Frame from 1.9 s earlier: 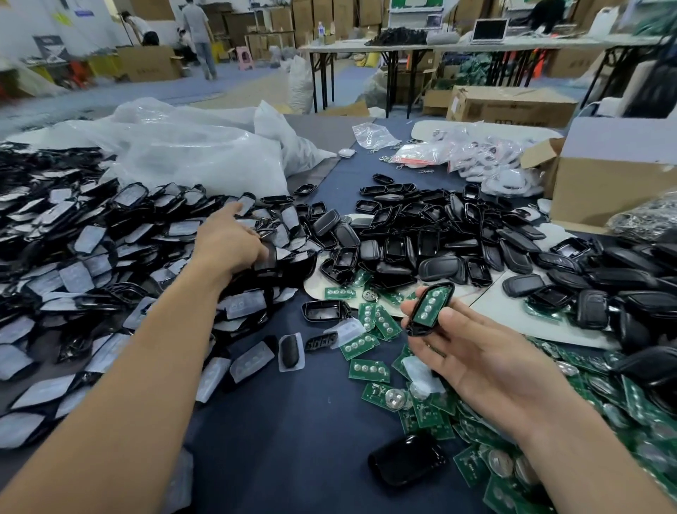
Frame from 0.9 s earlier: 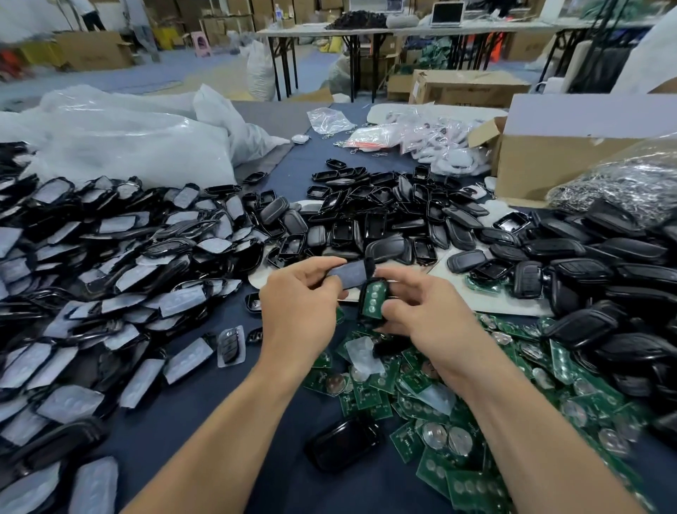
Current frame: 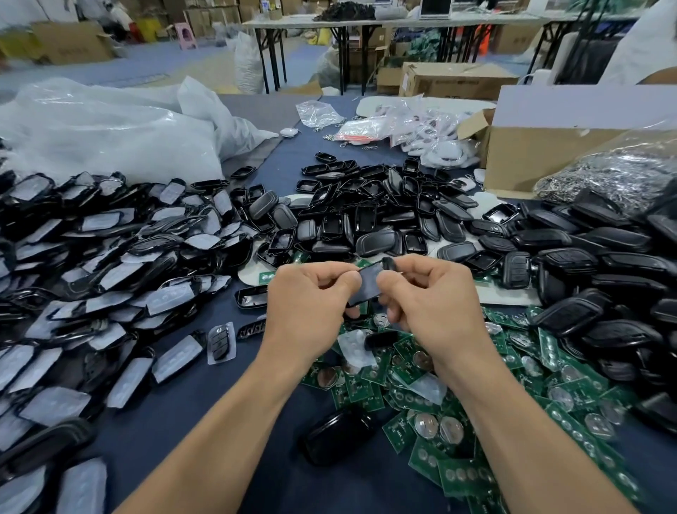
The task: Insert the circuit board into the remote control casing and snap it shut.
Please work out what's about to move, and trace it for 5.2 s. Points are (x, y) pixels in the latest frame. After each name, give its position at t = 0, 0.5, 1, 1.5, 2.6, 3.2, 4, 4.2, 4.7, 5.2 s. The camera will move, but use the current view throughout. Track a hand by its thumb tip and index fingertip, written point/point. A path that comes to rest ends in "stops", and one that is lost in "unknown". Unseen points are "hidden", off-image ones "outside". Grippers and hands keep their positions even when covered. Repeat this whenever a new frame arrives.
black casing half with fitted green circuit board: (361, 298) (359, 300) (356, 278) (353, 279) (342, 276) (356, 290) (345, 285) (349, 279) (332, 294) (339, 283)
black remote cover with grey button pad: (371, 281) (392, 259) (403, 259) (389, 268) (396, 273) (374, 276) (377, 269) (374, 272) (393, 260) (383, 262)
left hand: (353, 272)/(366, 273) (325, 255)/(335, 281) (361, 280)/(355, 269) (351, 273)/(349, 253) (340, 280)/(343, 246) (352, 295)/(372, 249) (339, 296)/(364, 258) (344, 287)/(355, 251) (335, 286)/(363, 267) (369, 273)/(377, 256)
right hand: (377, 276)/(376, 267) (397, 272)/(388, 256) (406, 264)/(391, 247) (393, 269)/(379, 252) (403, 273)/(380, 258) (381, 287)/(365, 255) (369, 291)/(374, 250) (369, 295)/(371, 252) (385, 269)/(385, 254) (386, 266)/(380, 258)

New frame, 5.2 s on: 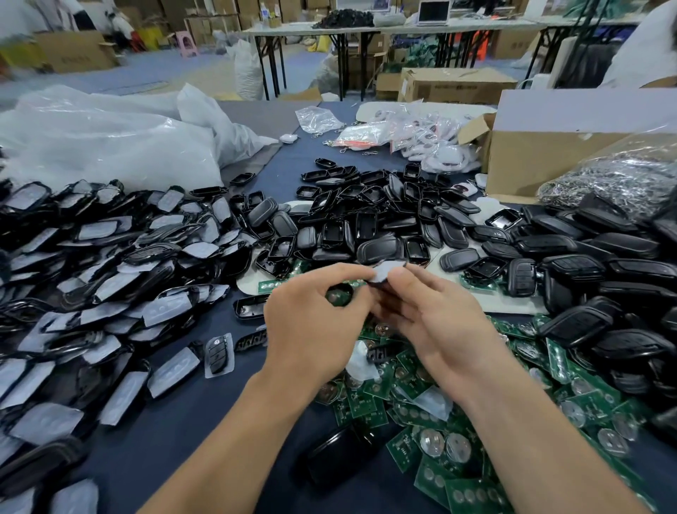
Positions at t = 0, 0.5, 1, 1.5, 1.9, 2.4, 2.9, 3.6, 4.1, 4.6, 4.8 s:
black casing half with fitted green circuit board: (340, 295) (324, 278) (341, 289) (366, 291) (369, 296) (368, 301) (369, 293) (376, 288) (371, 279) (359, 287) (376, 279)
black remote cover with grey button pad: (385, 271) (377, 280) (380, 273) (373, 290) (372, 295) (372, 300) (371, 292) (376, 284) (372, 278) (360, 286) (376, 279)
left hand: (371, 283)/(379, 265) (356, 273)/(363, 276) (328, 274)/(351, 259) (346, 284)/(366, 261) (349, 280)/(365, 270) (349, 281)/(357, 267) (347, 274)/(360, 270) (371, 283)/(372, 259) (369, 265)/(378, 255) (353, 247)/(380, 267) (307, 238)/(357, 250)
right hand: (388, 275)/(382, 267) (367, 300)/(377, 245) (375, 291)/(367, 268) (360, 308)/(352, 275) (359, 313)/(369, 242) (365, 313)/(355, 276) (369, 309)/(360, 263) (372, 293)/(373, 276) (376, 288)/(371, 274) (364, 296)/(358, 287) (383, 281)/(375, 286)

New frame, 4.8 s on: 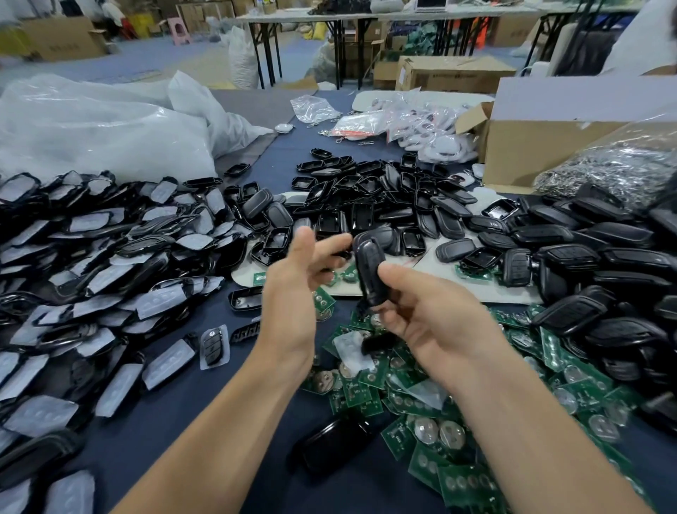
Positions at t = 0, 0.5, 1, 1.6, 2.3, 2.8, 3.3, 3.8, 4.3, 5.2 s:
glossy black casing half: (376, 237) (376, 237) (366, 258) (317, 259) (308, 255) (316, 266) (333, 271) (351, 273) (357, 274) (367, 271)
small green circuit board: hidden (364, 305) (364, 305) (364, 305) (372, 317) (375, 311) (368, 286) (395, 268) (389, 270) (382, 277)
left hand: (301, 229)/(351, 241) (311, 237)/(333, 241) (353, 267)/(351, 231) (303, 261)/(297, 240) (310, 262)/(308, 253) (320, 272)/(311, 238) (341, 264)/(347, 245) (353, 277)/(366, 276) (352, 296)/(364, 273) (344, 282)/(355, 266)
right hand: (378, 272)/(370, 277) (416, 261)/(403, 230) (368, 270)/(360, 274) (381, 311)/(371, 293) (384, 323)/(372, 316) (368, 316)/(373, 316) (388, 294)/(376, 275) (391, 282)/(395, 265) (391, 272)/(402, 265) (384, 274)/(385, 262)

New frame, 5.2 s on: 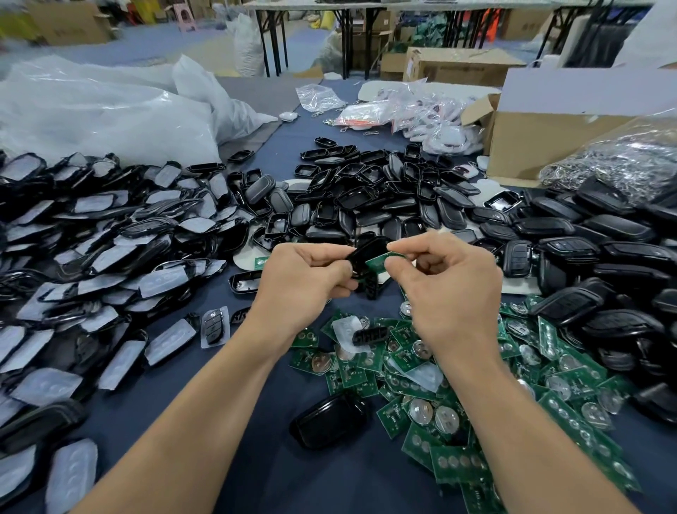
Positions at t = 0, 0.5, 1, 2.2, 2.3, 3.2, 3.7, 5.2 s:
glossy black casing half: (368, 255) (372, 261) (368, 265) (367, 263) (364, 262) (205, 225) (324, 255) (298, 249)
small green circuit board: (383, 262) (376, 267) (369, 271) (370, 263) (366, 262) (205, 226) (324, 256) (297, 245)
matte black remote cover: hidden hidden hidden hidden hidden (294, 252) (350, 266) (368, 269)
left hand: (345, 267)/(357, 251) (355, 268)/(372, 255) (361, 271)/(370, 263) (363, 278)/(376, 265) (361, 274)/(376, 256) (227, 248)/(212, 212) (343, 260)/(345, 253) (303, 239)/(315, 231)
right hand: (385, 259)/(386, 247) (379, 259)/(384, 250) (372, 263)/(379, 255) (371, 270)/(370, 269) (372, 266)/(367, 262) (309, 258)/(292, 251) (360, 275)/(350, 248) (369, 273)/(355, 256)

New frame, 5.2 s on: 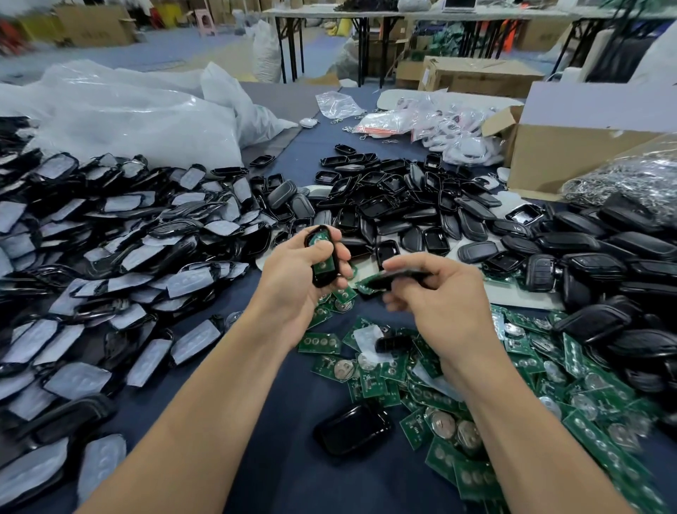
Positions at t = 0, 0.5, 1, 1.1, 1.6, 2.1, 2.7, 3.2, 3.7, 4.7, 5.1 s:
glossy black casing half: (322, 255) (298, 245) (143, 243) (122, 244) (159, 243) (337, 259) (340, 257) (333, 255) (332, 256) (346, 269) (326, 272)
small green circuit board: (322, 252) (297, 242) (146, 245) (124, 246) (161, 245) (337, 258) (335, 257) (334, 256) (332, 257) (347, 269) (327, 269)
matte black remote cover: (394, 279) (397, 227) stops
black remote cover with grey button pad: hidden (220, 274) (220, 274) (203, 281) (232, 271) (372, 264) (374, 259) (374, 258) (370, 267) (369, 261) (399, 251)
left hand: (326, 247)/(339, 239) (298, 235)/(311, 226) (139, 236)/(140, 224) (118, 236)/(120, 226) (156, 238)/(156, 224) (367, 256)/(368, 253) (374, 267)/(382, 249) (371, 260)/(368, 254) (361, 265)/(372, 250) (340, 257)/(367, 238) (328, 255)/(347, 239)
right hand: (392, 283)/(380, 266) (374, 290)/(364, 281) (237, 262)/(213, 252) (209, 285)/(187, 275) (248, 270)/(230, 267) (374, 276)/(369, 267) (396, 253)/(368, 264) (361, 280)/(375, 244) (363, 288)/(360, 259) (361, 284)/(360, 257) (383, 269)/(390, 250)

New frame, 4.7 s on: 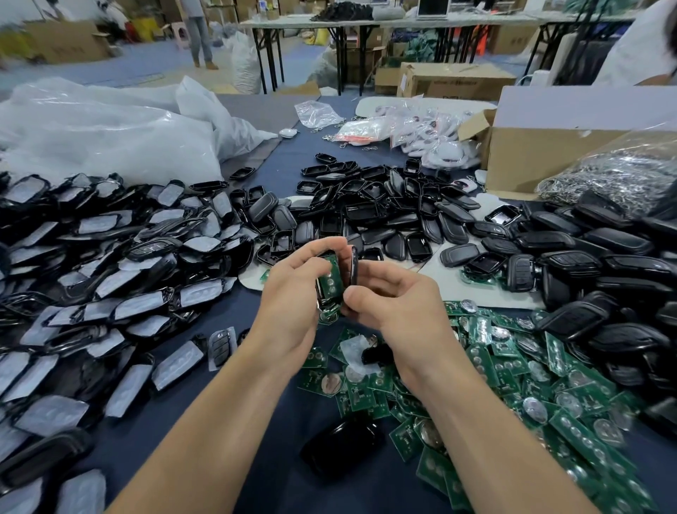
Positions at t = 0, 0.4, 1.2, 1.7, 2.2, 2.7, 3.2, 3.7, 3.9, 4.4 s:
glossy black casing half: (329, 280) (309, 284) (314, 278) (323, 279) (344, 276) (360, 285) (353, 275) (310, 282) (302, 298) hidden
small green circuit board: (330, 280) (310, 280) (314, 273) (318, 281) hidden hidden hidden (310, 284) (303, 295) hidden
black remote cover with grey button pad: (352, 270) (382, 258) (367, 265) (335, 279) (351, 276) (363, 284) (358, 274) (375, 271) (367, 277) (358, 291)
left hand: (323, 269)/(348, 248) (311, 267)/(329, 249) (326, 297)/(330, 250) (322, 258)/(343, 254) (338, 248)/(374, 250) (341, 264)/(363, 258) (354, 280)/(363, 253) (316, 257)/(339, 249) (328, 259)/(339, 248) (347, 269)/(347, 266)
right hand: (344, 295)/(341, 268) (365, 279)/(371, 259) (353, 289)/(358, 268) (326, 302)/(324, 280) (333, 302)/(338, 270) (355, 300)/(349, 259) (350, 298)/(350, 264) (379, 277)/(358, 275) (371, 287)/(352, 282) (354, 294)/(336, 295)

